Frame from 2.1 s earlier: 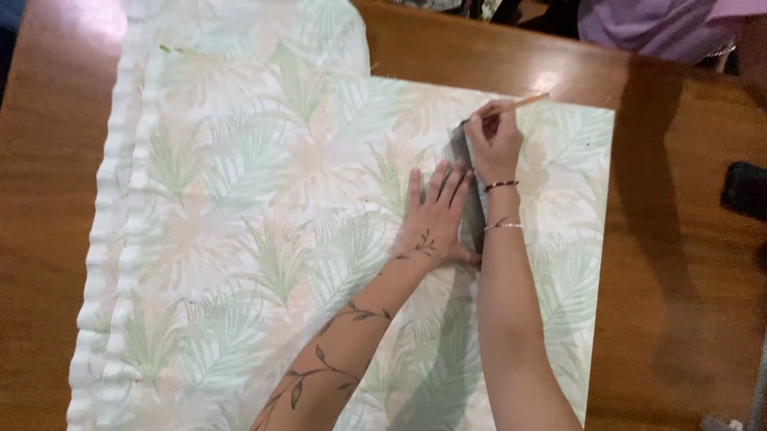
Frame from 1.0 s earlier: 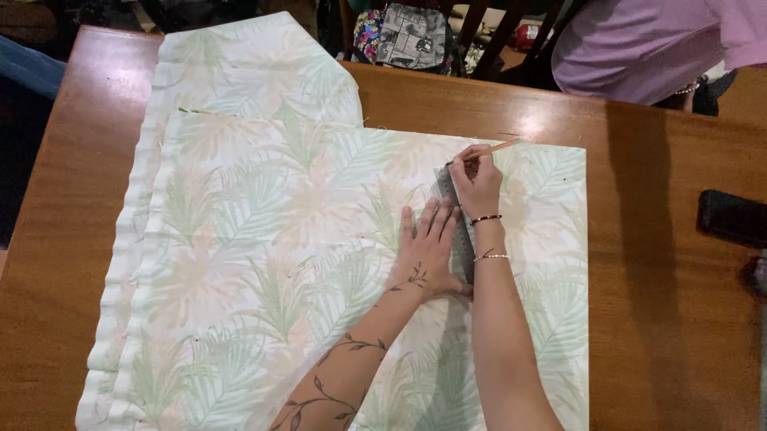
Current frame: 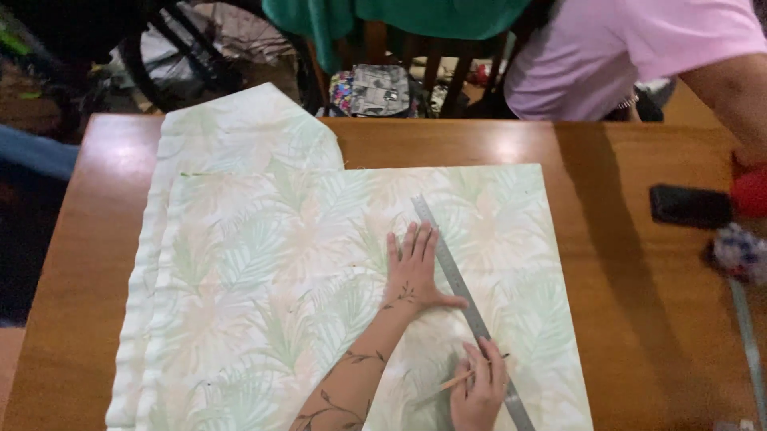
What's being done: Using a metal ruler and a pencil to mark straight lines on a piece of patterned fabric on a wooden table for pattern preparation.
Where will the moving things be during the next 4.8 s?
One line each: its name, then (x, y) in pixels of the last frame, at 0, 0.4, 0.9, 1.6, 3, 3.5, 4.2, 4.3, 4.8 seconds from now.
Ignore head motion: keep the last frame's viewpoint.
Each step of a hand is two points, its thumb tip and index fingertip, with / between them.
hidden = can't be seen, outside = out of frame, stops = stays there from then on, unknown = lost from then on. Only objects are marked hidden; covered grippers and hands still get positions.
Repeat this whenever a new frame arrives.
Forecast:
long metal ruler: (477, 326) (497, 364) (505, 398) outside outside outside stops
wooden pencil: (463, 377) outside outside outside outside stops
left hand: (469, 304)/(434, 228) (469, 306)/(436, 228) (462, 312)/(426, 237) (455, 307)/(419, 235) (453, 304)/(424, 242) (456, 306)/(430, 248) stops
right hand: (467, 360)/(465, 346) outside/(510, 427) outside outside outside stops

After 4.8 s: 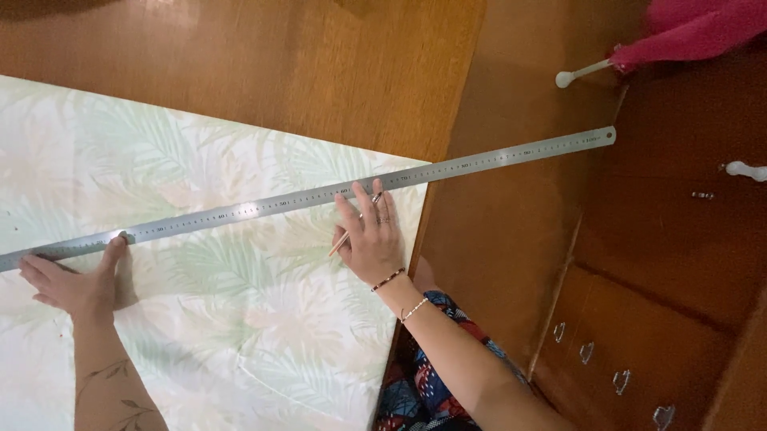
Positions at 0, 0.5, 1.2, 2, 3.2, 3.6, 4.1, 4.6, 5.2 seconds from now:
long metal ruler: (306, 198) (304, 198) (295, 203) (271, 205) (243, 222) (89, 260) (69, 264) stops
wooden pencil: (354, 226) (353, 227) (354, 231) (347, 231) (89, 241) outside outside outside outside
left hand: (120, 238)/(25, 260) (122, 239)/(25, 259) (127, 242)/(19, 259) (119, 240)/(18, 259) (132, 242)/(25, 260) (127, 258)/(21, 265) (118, 268)/(13, 270) (118, 267)/(17, 269) (124, 260)/(21, 266)
right hand: (340, 222)/(337, 198) (340, 222)/(338, 198) (339, 231)/(334, 199) (337, 225)/(334, 198) (82, 243)/(80, 240) outside outside outside outside

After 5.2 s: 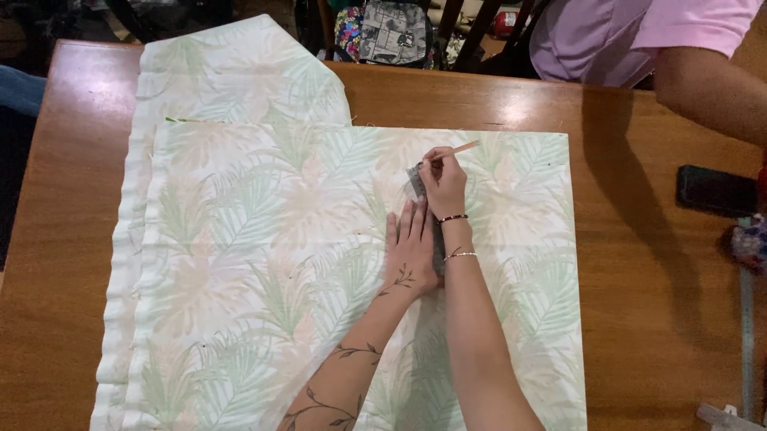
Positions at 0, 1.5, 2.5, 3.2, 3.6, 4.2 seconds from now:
long metal ruler: (439, 243) (438, 248) (439, 248) (483, 340) (478, 365) (476, 382)
wooden pencil: (451, 152) (447, 154) (456, 155) (482, 402) outside outside
left hand: (440, 280)/(430, 206) (441, 281)/(429, 209) (438, 280)/(430, 208) (460, 286)/(428, 207) (446, 297)/(418, 229) (432, 305)/(411, 253)
right hand: (426, 160)/(428, 159) (426, 160)/(427, 160) (430, 160)/(431, 159) (481, 374)/(489, 353) outside/(498, 422) outside

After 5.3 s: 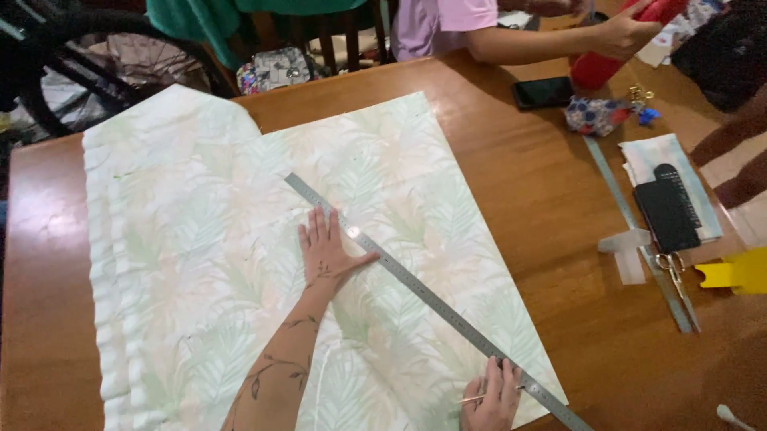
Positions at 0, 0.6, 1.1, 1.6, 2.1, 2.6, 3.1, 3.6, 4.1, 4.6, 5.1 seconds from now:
long metal ruler: (449, 315) (454, 316) (459, 323) (470, 332) (473, 333) (476, 333) (475, 332) stops
wooden pencil: (487, 395) (485, 389) (500, 397) (512, 401) (511, 399) (518, 404) stops
right hand: (479, 376)/(492, 359) (480, 376)/(491, 356) (490, 380)/(508, 365) (506, 383)/(528, 371) (505, 383)/(525, 368) (511, 387)/(531, 375) stops

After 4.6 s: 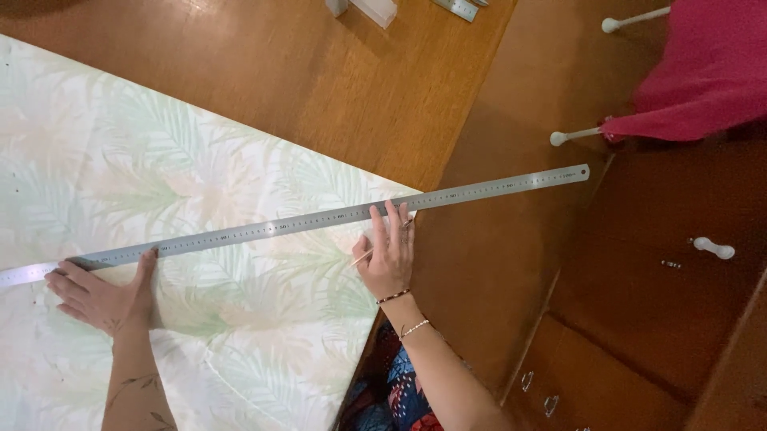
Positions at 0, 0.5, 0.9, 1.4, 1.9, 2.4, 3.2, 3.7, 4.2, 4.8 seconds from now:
long metal ruler: (302, 221) (294, 227) (288, 227) (288, 228) (284, 228) (278, 229) (293, 223) (293, 223) (272, 229) (80, 276)
wooden pencil: (379, 245) (375, 243) (378, 248) (383, 246) (381, 246) (378, 247) (378, 246) (379, 247) (321, 260) outside
left hand: (149, 250)/(58, 266) (149, 256)/(56, 268) (144, 257)/(52, 270) (145, 255)/(48, 270) (144, 255)/(51, 269) (148, 255)/(56, 268) (152, 251)/(60, 266) (153, 250)/(61, 264) (156, 253)/(57, 266) (145, 280)/(73, 271)
right hand: (366, 235)/(373, 208) (366, 237)/(370, 211) (363, 240)/(370, 212) (366, 238)/(373, 211) (365, 238)/(373, 210) (365, 238)/(364, 216) (368, 236)/(368, 213) (369, 236)/(368, 213) (310, 251)/(299, 236) outside

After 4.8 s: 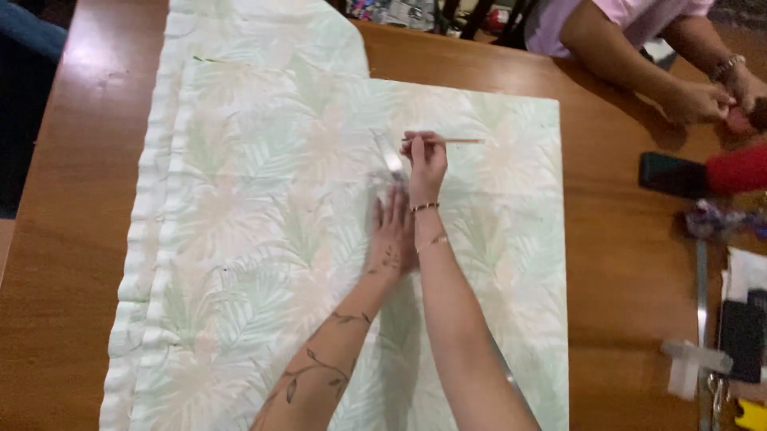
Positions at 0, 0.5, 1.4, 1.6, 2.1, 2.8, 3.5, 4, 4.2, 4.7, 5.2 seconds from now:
long metal ruler: (407, 204) (390, 156) (385, 150) (385, 150) (386, 152) (465, 299) (461, 317) (461, 318) (462, 324) stops
wooden pencil: (443, 140) (419, 116) (413, 117) (414, 117) (416, 119) (465, 381) (465, 383) (485, 423) stops
left hand: (414, 252)/(412, 200) (414, 230)/(413, 199) (417, 229)/(411, 195) (417, 229)/(412, 194) (416, 230)/(413, 196) (449, 262)/(416, 193) (435, 264)/(411, 208) (421, 240)/(387, 185) (419, 242)/(384, 186) stops
right hand: (418, 140)/(419, 140) (400, 121)/(400, 120) (395, 123)/(395, 125) (395, 124)/(395, 126) (400, 124)/(400, 124) (471, 352)/(481, 340) (465, 366)/(472, 349) (484, 399)/(499, 387) (486, 400)/(499, 387) stops

